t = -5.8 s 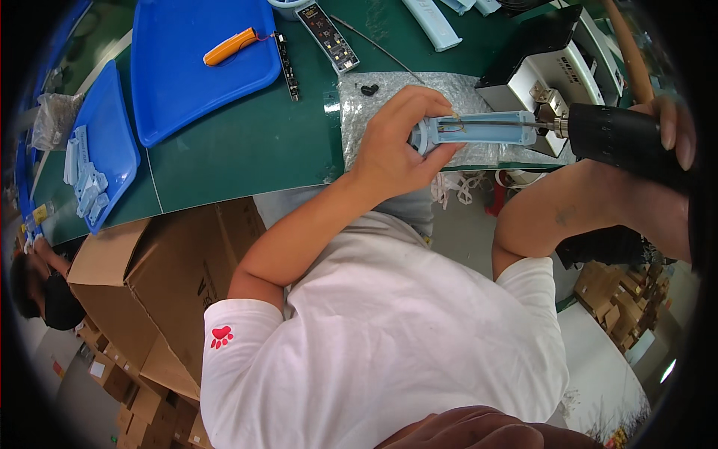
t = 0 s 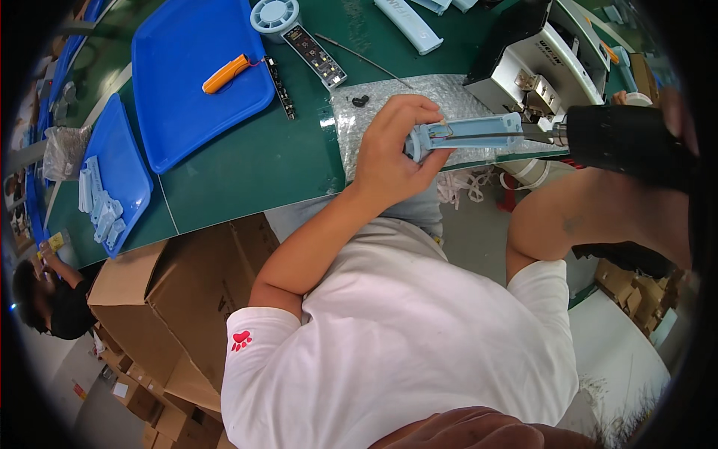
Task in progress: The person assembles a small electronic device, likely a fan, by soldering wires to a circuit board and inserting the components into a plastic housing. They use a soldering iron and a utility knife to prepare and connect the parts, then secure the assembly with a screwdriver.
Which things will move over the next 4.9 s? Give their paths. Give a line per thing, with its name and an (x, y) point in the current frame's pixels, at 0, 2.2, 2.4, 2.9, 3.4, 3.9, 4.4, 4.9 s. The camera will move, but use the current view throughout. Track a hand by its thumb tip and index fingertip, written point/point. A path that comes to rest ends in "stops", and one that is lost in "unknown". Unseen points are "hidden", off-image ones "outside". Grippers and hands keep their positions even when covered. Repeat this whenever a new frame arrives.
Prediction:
light blue handheld fan housing: (462, 134) (271, 140) (268, 139) (298, 147) (329, 158) (414, 122) (421, 104) (418, 110)
left hand: (446, 148)/(440, 119) (267, 158)/(254, 139) (255, 152)/(250, 135) (285, 158)/(276, 139) (316, 164)/(315, 152) (376, 127)/(378, 115) (405, 110)/(403, 90) (312, 57)/(276, 47)

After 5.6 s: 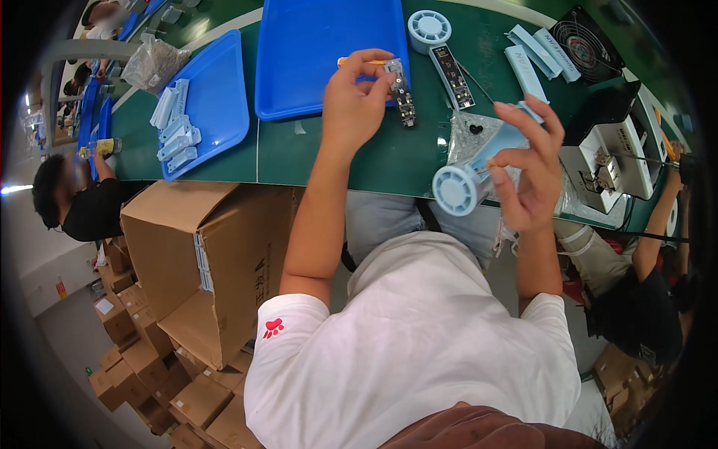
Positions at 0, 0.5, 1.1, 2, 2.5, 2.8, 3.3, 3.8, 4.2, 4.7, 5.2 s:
light blue handheld fan housing: (482, 163) (445, 154) (413, 134) (382, 114) (391, 113) (389, 112) (386, 113) (390, 109) stops
orange battery: (361, 64) (358, 68) (345, 72) stops
narrow black circuit board: (401, 93) (363, 101) (330, 109) (351, 103) (352, 106) (356, 106) (356, 111) stops
left hand: (393, 76)/(388, 58) (369, 95)/(363, 71) (325, 91)/(335, 71) (355, 115)/(351, 87) (355, 120)/(352, 92) (359, 122)/(355, 93) (365, 123)/(356, 92) (369, 126)/(360, 92) stops
right hand: (490, 166)/(494, 161) (461, 145)/(461, 143) (424, 132)/(422, 131) (367, 108)/(367, 101) (376, 110)/(372, 103) (377, 109)/(372, 100) (377, 105)/(374, 99) (382, 104)/(376, 97) stops

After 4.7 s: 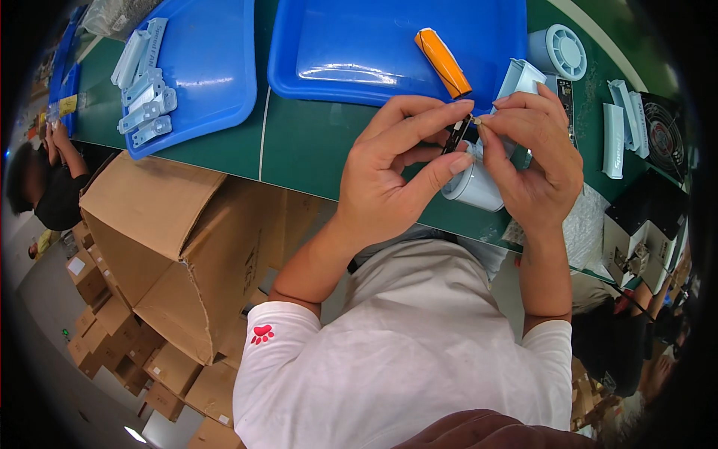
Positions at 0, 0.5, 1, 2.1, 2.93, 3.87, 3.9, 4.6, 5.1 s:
light blue handheld fan housing: (497, 144) (498, 145) (499, 145) (504, 143) (497, 145) (490, 148) (491, 151) (487, 132) (498, 135)
narrow black circuit board: (457, 135) (456, 137) (456, 142) (449, 145) (455, 141) (440, 131) (440, 130) (431, 108) (419, 128)
left hand: (461, 160)/(463, 103) (461, 162)/(465, 105) (462, 163)/(468, 110) (460, 169)/(458, 114) (462, 166)/(465, 111) (436, 152)/(448, 110) (434, 147)/(445, 106) (455, 123)/(452, 102) (406, 87)/(418, 62)
right hand: (483, 129)/(487, 124) (484, 128)/(488, 123) (485, 132)/(489, 124) (475, 144)/(484, 132) (476, 132)/(484, 123) (470, 139)/(477, 119) (472, 139)/(479, 116) (456, 160)/(514, 91) (468, 200)/(533, 88)

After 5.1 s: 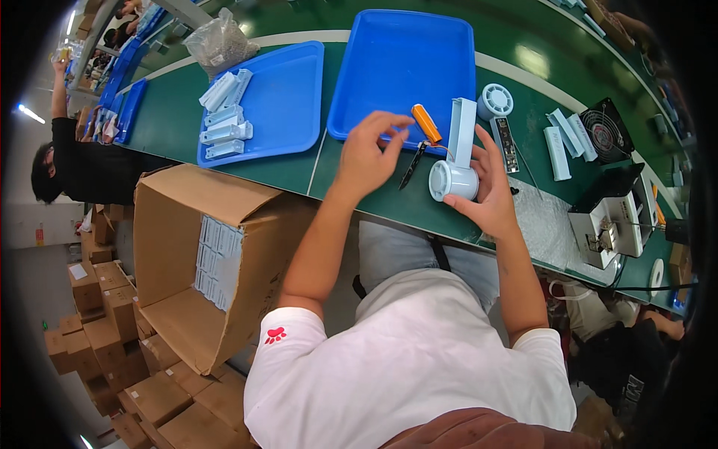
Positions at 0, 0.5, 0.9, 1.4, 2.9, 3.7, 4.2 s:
light blue handheld fan housing: (458, 157) (462, 155) (476, 153) (474, 156) (547, 52) (517, 23) (530, 29)
orange battery: (426, 123) (423, 124) (418, 124) (430, 144) (504, 53) hidden hidden
narrow black circuit board: (412, 165) (412, 165) (448, 171) (436, 190) (513, 88) hidden hidden
left hand: (403, 137)/(410, 122) (412, 131)/(425, 114) (413, 137)/(414, 108) (418, 131)/(411, 107) (407, 138)/(410, 123) (410, 170)/(413, 160) (411, 169)/(407, 166)
right hand: (444, 200)/(477, 126) (456, 196)/(480, 129) (490, 201)/(483, 130) (500, 194)/(474, 132) (577, 87)/(526, 40) (519, 32)/(536, 22) (525, 94)/(532, 71)

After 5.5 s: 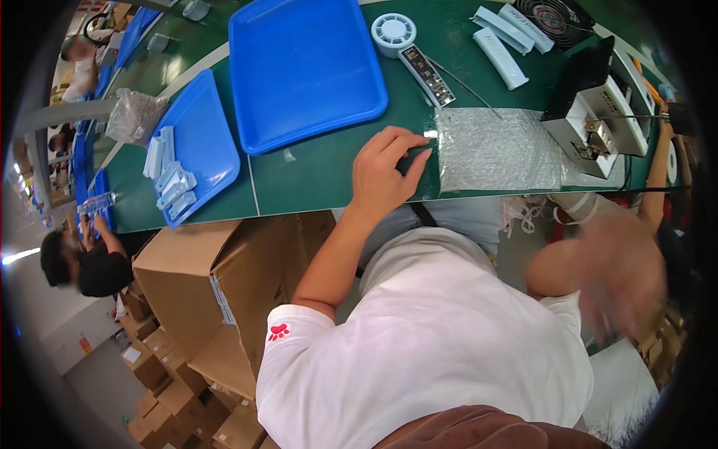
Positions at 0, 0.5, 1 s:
light blue fan with exposed circuit board: (414, 61) (414, 61) (425, 49)
left hand: (423, 154)/(420, 144) (400, 101)/(406, 84) (412, 52)/(423, 34)

